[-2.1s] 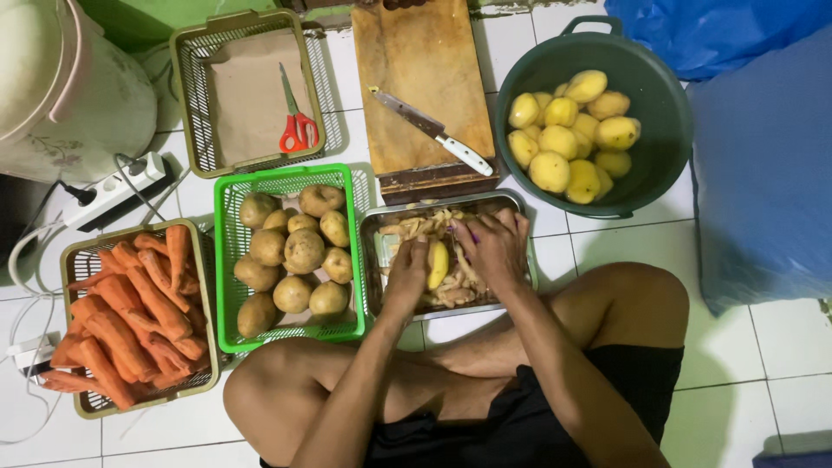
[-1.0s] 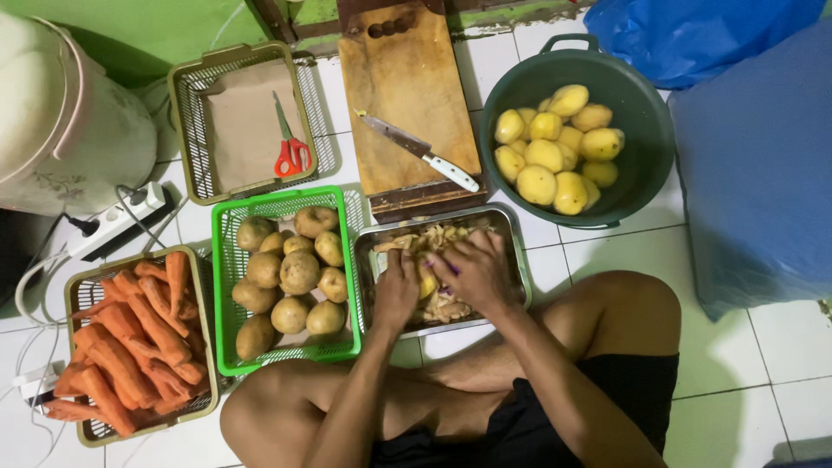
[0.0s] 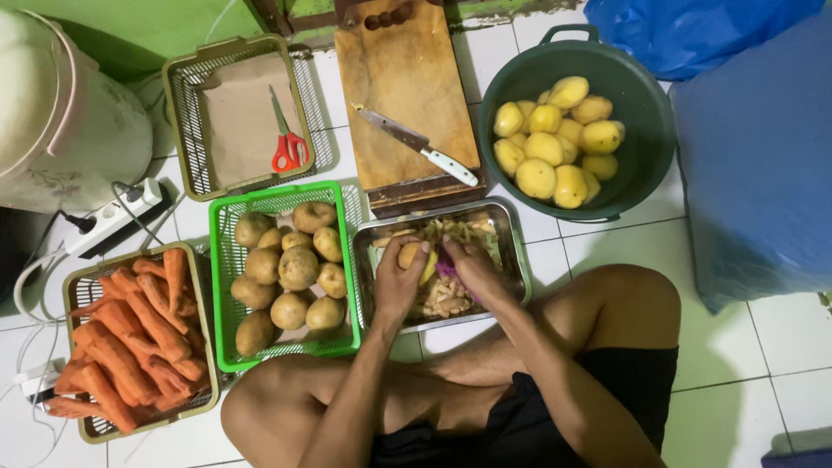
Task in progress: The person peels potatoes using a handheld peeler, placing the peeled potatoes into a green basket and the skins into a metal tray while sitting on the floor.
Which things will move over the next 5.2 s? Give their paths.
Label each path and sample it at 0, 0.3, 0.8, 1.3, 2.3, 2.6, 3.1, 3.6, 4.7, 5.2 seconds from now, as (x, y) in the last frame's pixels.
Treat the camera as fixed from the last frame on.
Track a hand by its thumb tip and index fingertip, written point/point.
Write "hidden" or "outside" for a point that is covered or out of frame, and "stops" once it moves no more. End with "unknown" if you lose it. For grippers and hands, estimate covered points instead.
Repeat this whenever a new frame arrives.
purple vegetable peeler: (449, 270) (427, 302) (430, 283) (436, 270) (447, 246) (450, 253) (451, 242) (457, 265) (440, 271) (431, 311)
oval yellow peeled potato: (417, 261) (394, 253) (392, 257) (417, 270) (430, 277) (420, 265) (436, 269) (434, 267) (405, 249) (385, 250)
left hand: (429, 245)/(421, 240) (398, 237)/(389, 234) (369, 234)/(390, 246) (407, 242)/(421, 250) (426, 256)/(437, 254) (412, 236)/(429, 252) (436, 249)/(446, 258) (435, 249)/(439, 256) (401, 235)/(407, 226) (368, 229)/(366, 220)
right hand: (441, 235)/(444, 269) (424, 260)/(417, 286) (423, 253)/(433, 280) (427, 232)/(447, 242) (443, 234)/(459, 251) (432, 237)/(443, 255) (448, 227)/(454, 243) (450, 228)/(459, 254) (430, 228)/(423, 265) (413, 271)/(410, 297)

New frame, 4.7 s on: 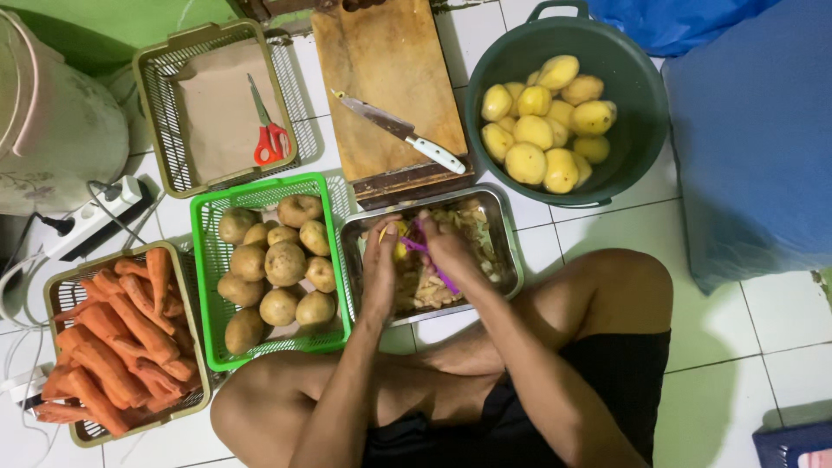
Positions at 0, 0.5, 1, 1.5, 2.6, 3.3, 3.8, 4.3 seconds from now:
purple vegetable peeler: (432, 260) (424, 300) (413, 277) (444, 255) (440, 261) (438, 262) (423, 303) (413, 267)
oval yellow peeled potato: (395, 239) (375, 240) (380, 240) (388, 251) (413, 256) (399, 246) (378, 241) (390, 253)
left hand: (391, 225)/(397, 215) (356, 220)/(355, 210) (369, 222)/(358, 215) (370, 222)/(385, 233) (406, 232)/(417, 232) (399, 226)/(396, 219) (363, 227)/(353, 215) (373, 226)/(389, 240)
right hand: (420, 216)/(415, 254) (405, 260)/(403, 287) (413, 248)/(414, 295) (398, 241)/(420, 255) (427, 220)/(441, 237) (431, 219)/(425, 258) (407, 268)/(401, 288) (400, 247)/(421, 256)

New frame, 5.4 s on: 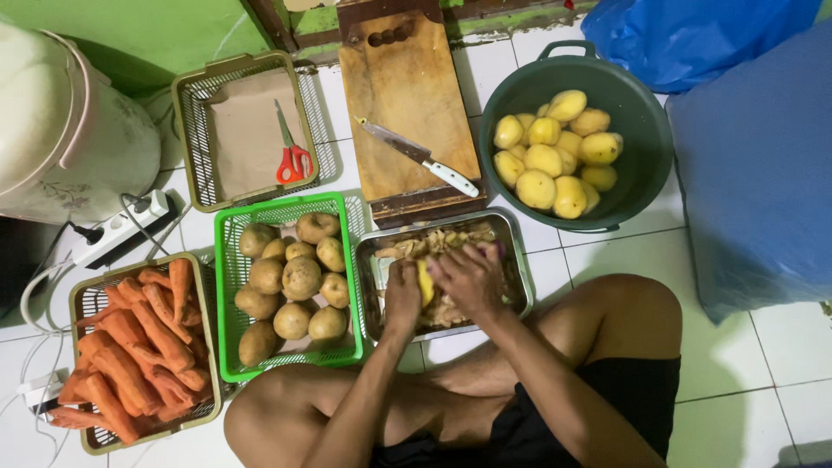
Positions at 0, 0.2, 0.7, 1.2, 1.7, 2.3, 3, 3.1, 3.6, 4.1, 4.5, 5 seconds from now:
purple vegetable peeler: (463, 260) (461, 263) (458, 270) (453, 270) (451, 270) (474, 261) (459, 279) (461, 278) (471, 271) (480, 265) (494, 252) (482, 263)
oval yellow peeled potato: (422, 281) (426, 280) (423, 284) (421, 281) (420, 287) (420, 288) (437, 284) (433, 281) (437, 291) (424, 275) (440, 283) (415, 271)
left hand: (422, 259)/(423, 262) (420, 256)/(424, 260) (428, 255)/(434, 255) (442, 272)/(430, 267) (421, 250)/(427, 265) (405, 255)/(408, 258) (429, 260)/(440, 262) (426, 260)/(431, 256) (427, 268)/(438, 271) (413, 246)/(419, 254) (443, 262)/(446, 266) (417, 252)/(416, 254)
right hand: (431, 260)/(446, 269) (448, 242)/(460, 258) (453, 245)/(456, 265) (449, 253)/(462, 257) (447, 251)/(460, 264) (423, 271)/(440, 278) (449, 242)/(455, 258) (453, 240)/(466, 260) (449, 238)/(465, 258) (424, 259)/(444, 274) (446, 240)/(458, 251) (427, 258)/(445, 273)

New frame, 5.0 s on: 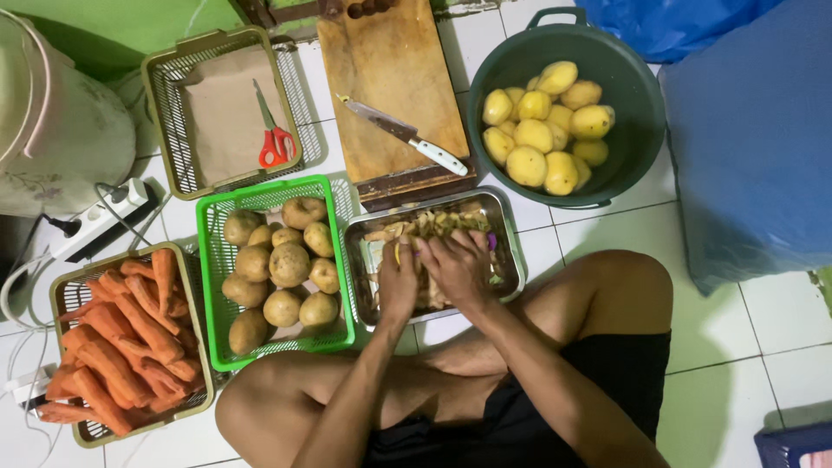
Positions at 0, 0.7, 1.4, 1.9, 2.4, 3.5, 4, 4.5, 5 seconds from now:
purple vegetable peeler: (473, 244) (453, 237) (455, 264) (431, 272) (417, 295) (424, 270) (423, 278) (418, 280) (450, 258)
oval yellow peeled potato: (406, 255) (437, 264) (428, 257) (393, 240) (374, 245) (377, 245) (385, 248) (385, 253) (407, 255)
left hand: (406, 236)/(406, 237) (437, 242)/(441, 255) (426, 244)/(430, 238) (391, 228)/(392, 217) (367, 231)/(366, 227) (347, 229)/(372, 232) (369, 225)/(374, 235) (380, 234)/(370, 239) (394, 228)/(409, 226)
right hand: (417, 241)/(435, 256) (448, 212)/(459, 236) (443, 223)/(444, 236) (422, 226)/(415, 262) (404, 252)/(397, 276) (428, 252)/(434, 259) (414, 244)/(426, 252) (409, 241)/(425, 254) (445, 220)/(459, 242)

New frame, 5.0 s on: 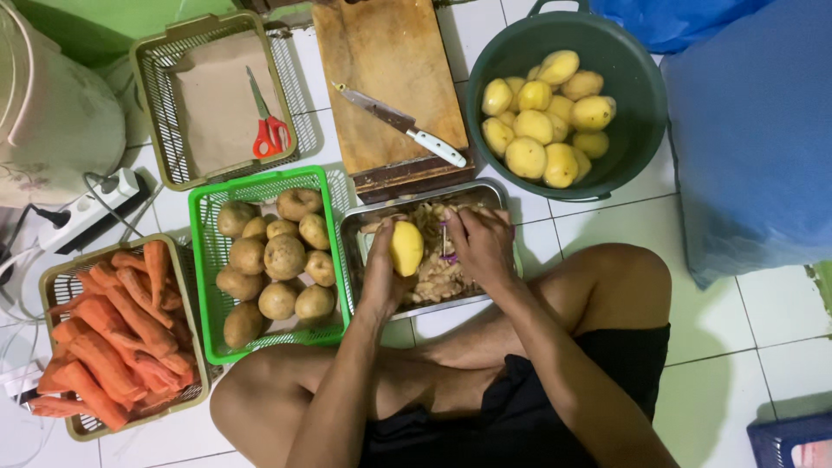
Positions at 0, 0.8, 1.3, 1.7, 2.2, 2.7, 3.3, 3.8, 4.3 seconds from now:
purple vegetable peeler: (450, 251) (478, 236) (459, 249) (463, 240) stops
oval yellow peeled potato: (406, 247) (411, 253) (419, 248) (500, 189) (509, 114) stops
large round brown potato: (283, 256) (283, 256) (283, 256) (283, 256) (283, 256) (286, 247) (319, 227) (347, 239) (254, 261)
left hand: (392, 220)/(407, 218) (401, 224)/(405, 233) (407, 231)/(408, 229) (437, 223)/(441, 221) (418, 243)/(418, 241) (315, 266)/(260, 245) (320, 264)/(291, 213) (361, 236)/(348, 226) (266, 253)/(245, 261)
right hand: (445, 212)/(459, 234) (412, 232)/(436, 242) (437, 231)/(439, 219) (480, 210)/(511, 170) (482, 177)/(482, 172) (320, 234)/(296, 210) (330, 254)/(337, 196) (366, 269)/(362, 212) (305, 246)/(266, 221)

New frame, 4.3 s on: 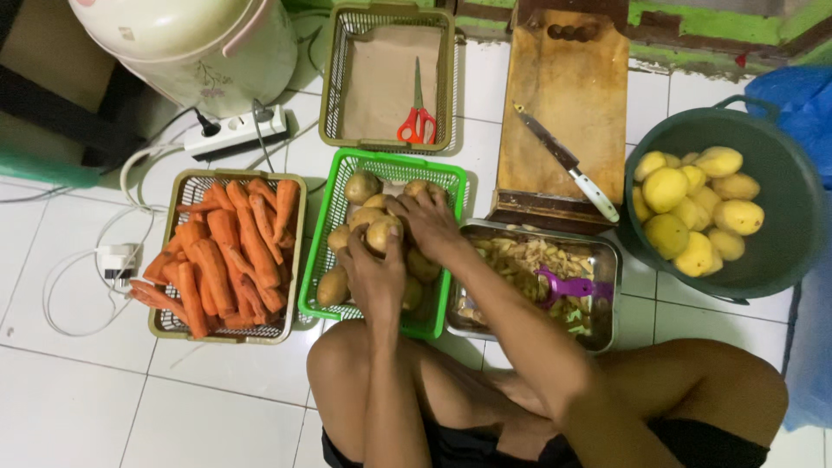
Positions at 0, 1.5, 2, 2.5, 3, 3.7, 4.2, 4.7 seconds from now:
purple vegetable peeler: (572, 287) (548, 287) (564, 274) (536, 276) (548, 288) (538, 295) (557, 287) (559, 285)
large round brown potato: (382, 233) (408, 213) stops
small brown potato: hidden (476, 242) (487, 251) (502, 255) (502, 257) (502, 264) (514, 277) (524, 286)
left hand: (395, 230)/(367, 229) (503, 244)/(485, 234) (510, 240)/(499, 241) (519, 245)/(517, 250) (497, 229)/(506, 241) (511, 246)/(497, 253) (515, 258)/(507, 257) (542, 260)/(529, 264)
right hand: (410, 234)/(387, 198) (534, 279)/(528, 258) (562, 285)/(553, 255) (523, 281)/(530, 271) (540, 293)/(538, 273) (529, 271)/(541, 282) (538, 265)/(544, 273) (541, 266)/(552, 285)

